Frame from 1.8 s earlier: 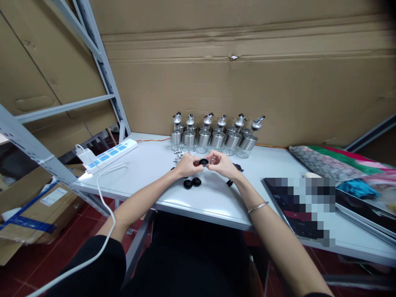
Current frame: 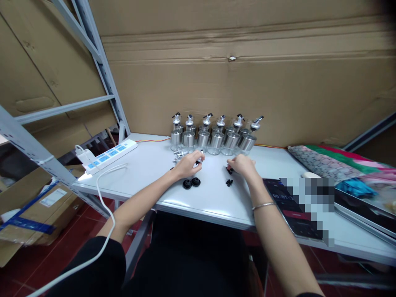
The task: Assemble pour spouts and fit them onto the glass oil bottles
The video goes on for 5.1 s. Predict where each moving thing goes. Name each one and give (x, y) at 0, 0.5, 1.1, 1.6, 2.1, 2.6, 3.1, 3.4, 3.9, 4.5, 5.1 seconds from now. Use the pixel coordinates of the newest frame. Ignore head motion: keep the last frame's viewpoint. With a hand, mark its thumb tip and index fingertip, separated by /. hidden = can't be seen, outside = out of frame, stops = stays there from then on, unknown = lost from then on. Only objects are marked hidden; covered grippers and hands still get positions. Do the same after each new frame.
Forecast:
black spout lever: (229, 168) (212, 164) (211, 169) (208, 165) (208, 161) (211, 163) (211, 158) (209, 159) (209, 159) (207, 157) (208, 155)
left hand: (199, 164)/(204, 162) (206, 166)/(205, 155) (204, 166)/(208, 155) (203, 166)/(209, 157) (203, 167)/(209, 158) (207, 171)/(211, 157) (206, 170)/(210, 155) (207, 171)/(210, 153) (206, 169)/(211, 156) (206, 168)/(208, 154) (207, 169)/(208, 154)
right hand: (227, 162)/(230, 161) (213, 165)/(214, 163) (208, 167)/(209, 167) (208, 166)/(209, 166) (208, 159)/(209, 160) (209, 158)/(209, 159) (210, 157)/(213, 158) (209, 159)/(212, 159) (210, 160)/(211, 157) stops

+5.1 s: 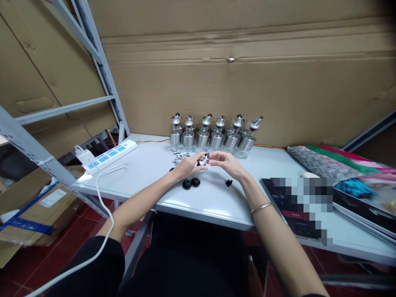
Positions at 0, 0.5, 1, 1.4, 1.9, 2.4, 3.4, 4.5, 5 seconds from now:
silver pour spout with black base: (204, 161) (203, 161) (204, 160) (204, 161) (205, 161) (205, 162) (205, 161) (220, 153) (221, 153)
left hand: (206, 170)/(207, 154) (206, 170)/(207, 154) (207, 170)/(208, 154) (207, 171)/(208, 154) (208, 171)/(208, 153) (207, 172)/(209, 151) (208, 170)/(207, 145) unknown
right hand: (208, 162)/(208, 159) (208, 162)/(209, 159) (209, 162)/(208, 160) (209, 162)/(204, 162) (208, 163)/(205, 161) (208, 163)/(205, 162) (208, 162)/(207, 159) (220, 144)/(214, 148) (221, 143)/(215, 147)

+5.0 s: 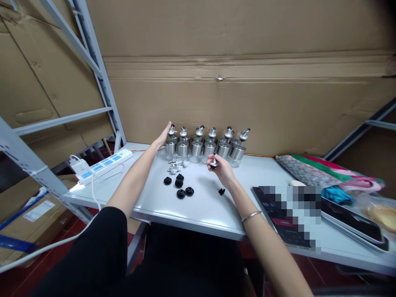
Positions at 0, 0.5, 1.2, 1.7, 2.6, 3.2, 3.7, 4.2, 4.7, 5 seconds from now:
silver pour spout with black base: (213, 163) (216, 161) (218, 161) (214, 159) (208, 154) (208, 154) (176, 122) (165, 129) (167, 131) (174, 125)
glass oil bottle with steel sleeve: hidden hidden (200, 166) (203, 177) (204, 175) (205, 172) (179, 147) (166, 149) (168, 147) hidden
right hand: (213, 153)/(207, 157) (215, 152)/(210, 155) (218, 152)/(212, 154) (218, 151)/(216, 151) (212, 146)/(209, 143) (214, 149)/(210, 145) (239, 149)/(231, 150) (237, 149)/(231, 150) (234, 149)/(228, 151) (234, 149)/(228, 151)

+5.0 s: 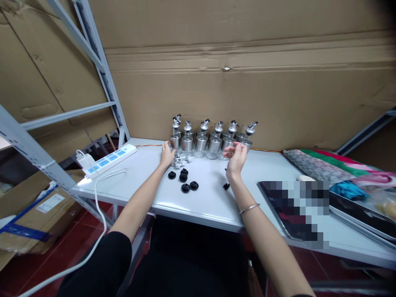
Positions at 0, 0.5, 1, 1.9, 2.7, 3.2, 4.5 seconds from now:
silver pour spout body: hidden hidden (191, 156) (204, 156) stops
left hand: (176, 146)/(173, 141) (188, 159)/(181, 160) (193, 154)/(191, 158) (200, 157)/(203, 157) (203, 160)/(205, 158) (203, 163)/(203, 164) (203, 162)/(203, 163)
right hand: (241, 142)/(235, 145) (236, 142)/(229, 147) (230, 142)/(223, 147) (208, 151)/(206, 150) (208, 152)/(207, 152) (217, 180)/(220, 176) (221, 172)/(223, 173)

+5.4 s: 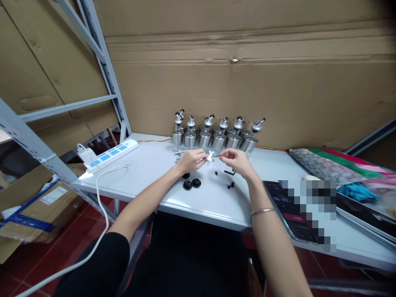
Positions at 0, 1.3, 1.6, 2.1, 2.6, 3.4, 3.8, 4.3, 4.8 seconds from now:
small black spout plug: (216, 173) (216, 173) (216, 173) (216, 173) (216, 173) (220, 174) (221, 173) (221, 176) (223, 178)
right hand: (217, 156)/(219, 158) (218, 151)/(215, 149) (217, 149)/(211, 153) (216, 151)/(210, 155) (218, 158)/(222, 163) (218, 174)/(220, 174) (219, 170)/(220, 171) (219, 175)/(222, 175) (221, 177)/(225, 178)

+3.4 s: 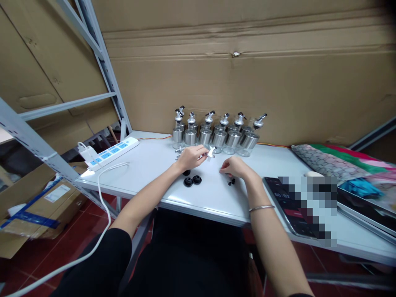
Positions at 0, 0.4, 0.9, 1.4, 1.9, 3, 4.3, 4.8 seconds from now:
silver pour spout body: (210, 152) (210, 152) (211, 152) (211, 152) (211, 153) (213, 152) (203, 158) (217, 150)
round black spout base: hidden hidden hidden hidden hidden hidden (199, 153) (210, 146)
left hand: (205, 155)/(207, 155) (205, 155)/(207, 155) (205, 155)/(207, 155) (205, 155)/(207, 155) (205, 155)/(207, 156) (206, 164)/(202, 166) (193, 138)/(195, 142) (204, 149)/(209, 146)
right hand: (219, 171)/(221, 171) (220, 167)/(221, 167) (219, 172)/(222, 172) (222, 173)/(226, 175) (214, 163)/(213, 160) (212, 147)/(212, 150) (204, 153)/(201, 154) (219, 143)/(216, 146)

